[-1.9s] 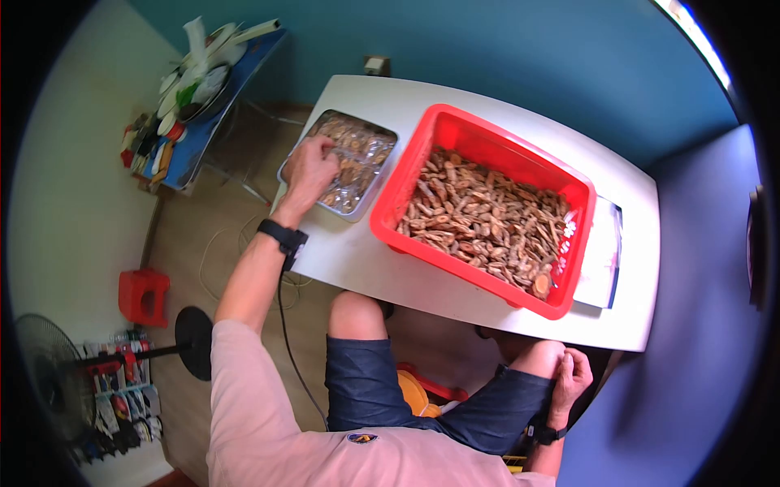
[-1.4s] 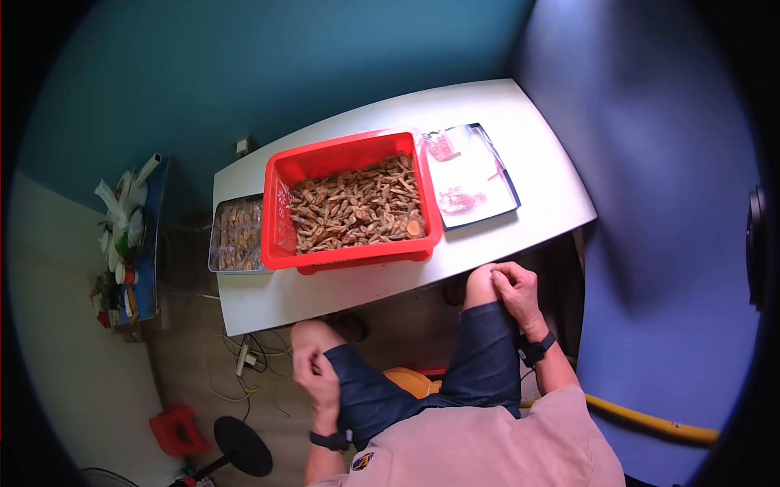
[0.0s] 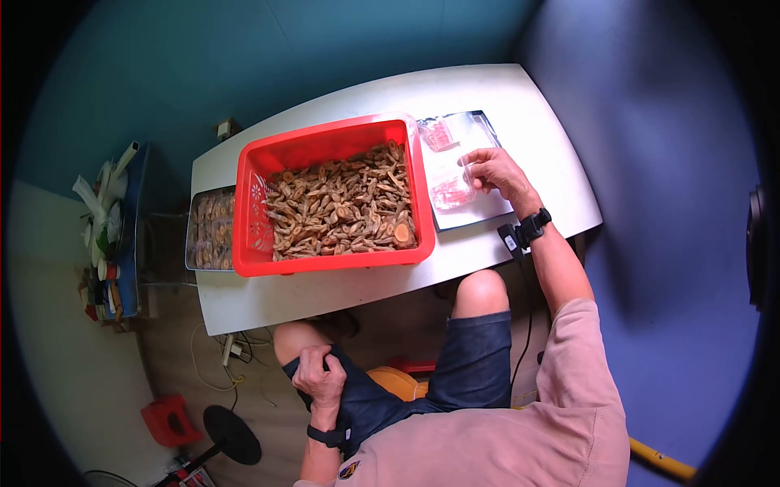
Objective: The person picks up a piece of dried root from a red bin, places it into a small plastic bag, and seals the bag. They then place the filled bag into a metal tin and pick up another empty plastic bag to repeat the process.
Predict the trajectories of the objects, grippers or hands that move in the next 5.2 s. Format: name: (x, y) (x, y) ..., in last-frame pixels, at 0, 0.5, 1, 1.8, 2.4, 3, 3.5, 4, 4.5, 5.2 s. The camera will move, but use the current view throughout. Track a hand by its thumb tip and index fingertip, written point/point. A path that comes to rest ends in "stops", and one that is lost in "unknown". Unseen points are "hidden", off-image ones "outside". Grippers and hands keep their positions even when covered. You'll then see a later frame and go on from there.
small clear zip bag: (467, 174) (463, 180) (460, 180) (474, 183) (492, 183) (523, 209) (457, 402) (442, 413) (443, 418) (422, 395)
left hand: (323, 355)/(327, 350) (325, 354)/(328, 349) (326, 354)/(329, 349) (326, 354)/(329, 348) (326, 353)/(330, 348) (332, 359)/(333, 354) (436, 413)/(436, 393) (440, 419)/(441, 417) (441, 418)/(441, 421) (434, 410)/(428, 411)
right hand: (466, 167)/(462, 165) (447, 165)/(461, 176) (446, 163)/(462, 176) (469, 162)/(468, 172) (491, 179)/(487, 175) (519, 201)/(519, 196) (474, 402)/(465, 390) (453, 410)/(442, 398) (450, 410)/(435, 395) (433, 417)/(433, 406)

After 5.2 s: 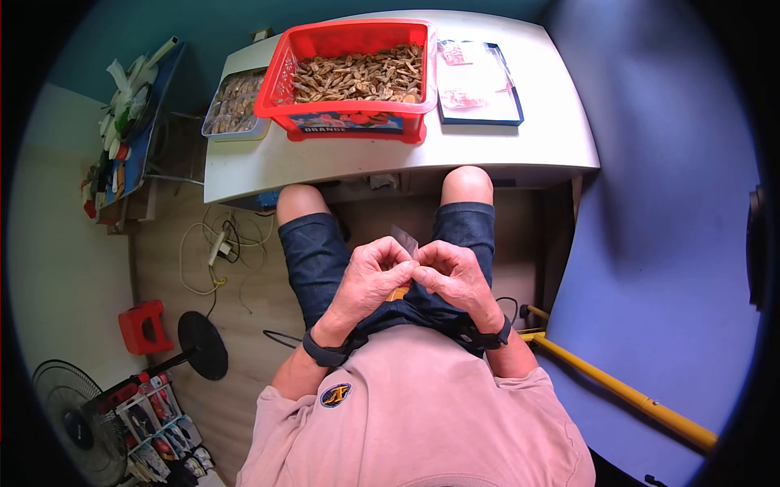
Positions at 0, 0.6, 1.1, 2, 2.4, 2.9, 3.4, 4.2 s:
small clear zip bag: (405, 243) (416, 258) (420, 261) (414, 275) (392, 265) (380, 265) (384, 286) (372, 207)
left hand: (415, 262)/(408, 267) (423, 280)/(414, 280) (422, 273)/(413, 276) (422, 290)/(423, 258) (411, 285)/(403, 260) (397, 285)/(392, 267) (402, 316)/(399, 288) (396, 225)/(388, 217)
right hand: (413, 271)/(414, 266) (421, 266)/(419, 279) (425, 266)/(427, 273) (423, 269)/(428, 269) (419, 256)/(415, 252) (402, 281)/(386, 271) (400, 302)/(394, 296) (415, 225)/(382, 201)

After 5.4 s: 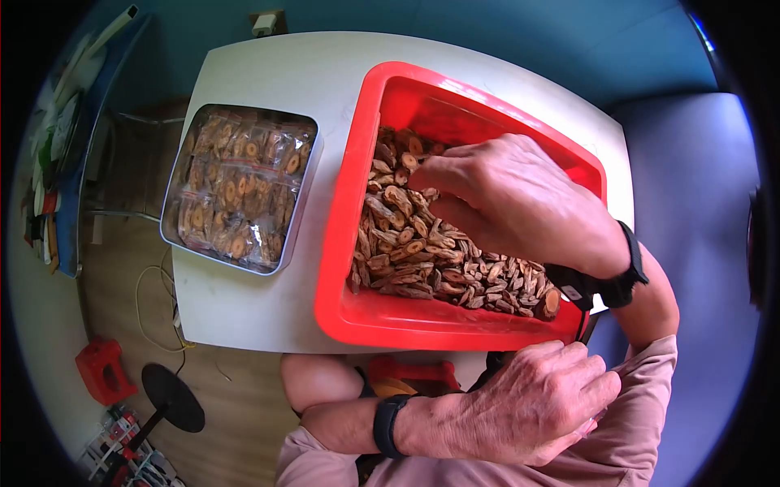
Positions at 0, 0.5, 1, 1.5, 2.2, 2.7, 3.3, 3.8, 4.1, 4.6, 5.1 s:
small clear zip bag: hidden hidden (567, 365) (530, 301) (530, 290) (528, 285) (528, 287) (557, 309) (564, 305) (549, 298) (542, 296)
dried root slice: hidden hidden (567, 227) (635, 264) (663, 253) (667, 264) (640, 277) (646, 267) (631, 263) (635, 243) (640, 248)
left hand: (581, 417)/(598, 388) (584, 433)/(600, 404) (579, 369)/(581, 349) (557, 315)/(554, 292) (552, 301)/(548, 272) (552, 293)/(539, 268) (551, 293)/(544, 271) (573, 317)/(572, 294) (575, 316)/(579, 293) (563, 310)/(565, 289) (560, 304)/(557, 282)
right hand: (450, 211)/(435, 186) (408, 199)/(409, 183) (575, 203)/(560, 177) (642, 265)/(635, 249) (663, 256)/(660, 233) (666, 267)/(671, 248) (648, 278)/(636, 271) (641, 274)/(644, 258) (639, 259)/(627, 252) (637, 251)/(633, 231) (644, 247)/(639, 232)

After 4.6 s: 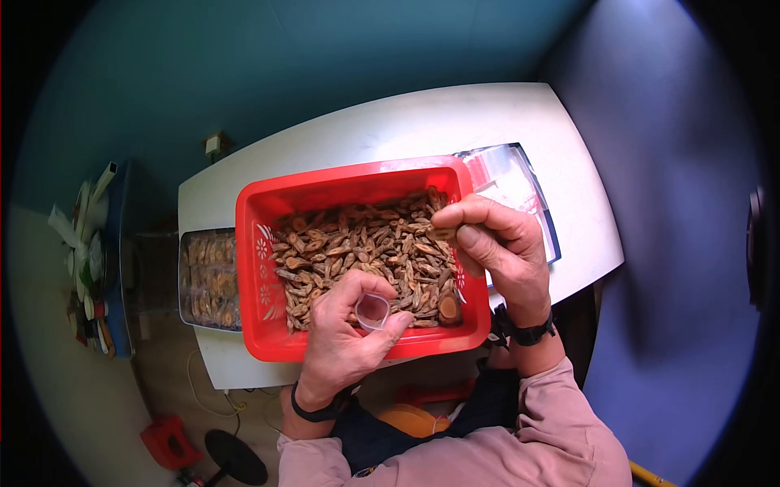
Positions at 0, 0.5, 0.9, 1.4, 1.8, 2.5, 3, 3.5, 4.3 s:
dried root slice: (446, 233) (457, 233) (448, 246) (451, 258) (442, 248) (404, 296) (382, 314) (381, 315) hidden
left hand: (406, 317)/(389, 299) (403, 313)/(382, 295) (400, 313)/(382, 296) (399, 313)/(381, 294) (396, 311)/(380, 294) (395, 309)/(380, 298) (391, 317)/(388, 300) (393, 314)/(387, 301) (406, 425)/(391, 422)
right hand: (454, 238)/(438, 221) (464, 230)/(448, 218) (452, 250)/(439, 237) (445, 262)/(441, 248) (447, 257)/(438, 242) (424, 304)/(426, 285) (404, 325)/(389, 311) (415, 316)/(397, 301) (361, 320)/(350, 310)

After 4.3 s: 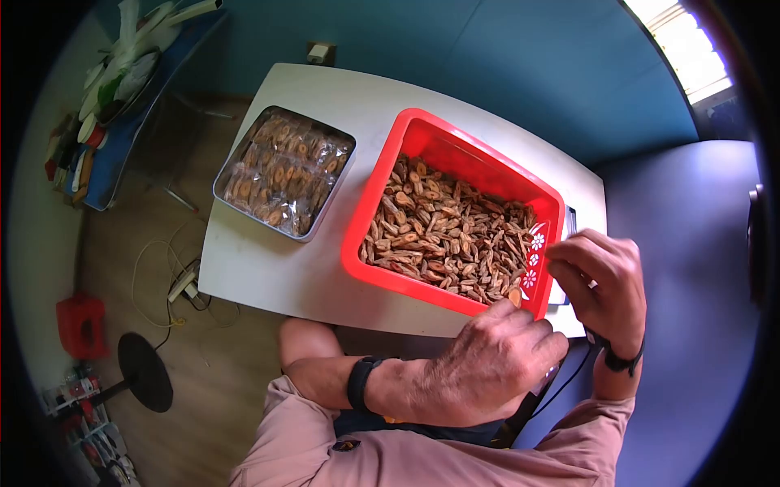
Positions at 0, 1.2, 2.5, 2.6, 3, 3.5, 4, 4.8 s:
small clear zip bag: hidden hidden hidden hidden hidden (527, 327) (502, 276) (484, 258)
dried root slice: hidden hidden hidden hidden hidden (481, 225) (590, 267) (590, 264)
left hand: (534, 364)/(548, 351) (529, 358)/(529, 342) (531, 351)/(534, 332) (531, 352)/(534, 333) (534, 350)/(533, 333) (527, 316)/(530, 302) (510, 278)/(513, 268) (495, 266)/(497, 250)
right hand: (554, 264)/(556, 254) (396, 218)/(399, 198) (418, 233)/(409, 222) (416, 243)/(409, 231) (417, 246)/(408, 238) (485, 240)/(482, 227) (595, 265)/(575, 263) (597, 247)/(582, 253)

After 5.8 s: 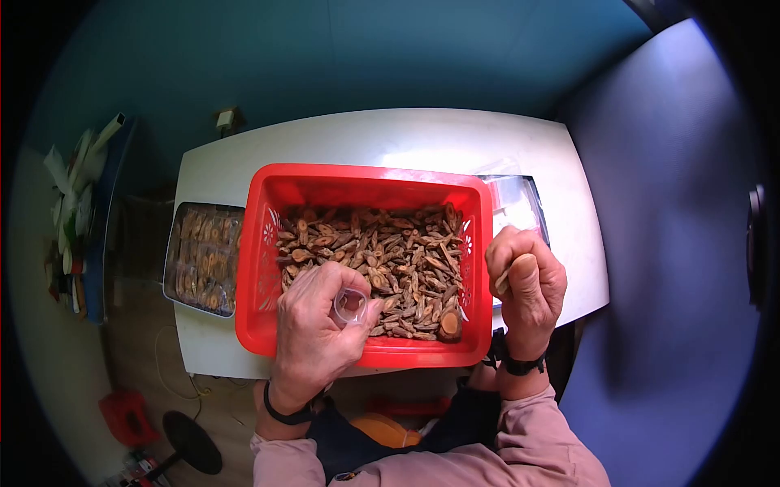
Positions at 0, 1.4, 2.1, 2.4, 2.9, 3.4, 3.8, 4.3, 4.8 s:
small clear zip bag: (350, 307) (362, 308) (374, 322) (390, 333) (403, 334) (403, 335) (404, 328) (415, 301) (375, 277)
dried root slice: hidden hidden hidden hidden hidden hidden hidden (407, 305) (361, 284)
dried root slice: (503, 280) (456, 277) (456, 287) (448, 314) (414, 335) (416, 327) (417, 320) (419, 312) (369, 294)
left hand: (369, 303)/(355, 293) (381, 304)/(370, 299) (399, 324)/(391, 313) (417, 343)/(414, 326) (414, 339)/(417, 323) (414, 334)/(416, 319) (418, 338)/(417, 309) (407, 325)/(407, 285) (344, 279)/(352, 267)
right hand: (509, 261)/(489, 269) (458, 275)/(455, 264) (452, 290)/(459, 271) (460, 315)/(468, 296) (423, 343)/(436, 328) (414, 345)/(415, 332) (408, 349)/(410, 334) (436, 312)/(435, 299) (444, 316)/(442, 288)

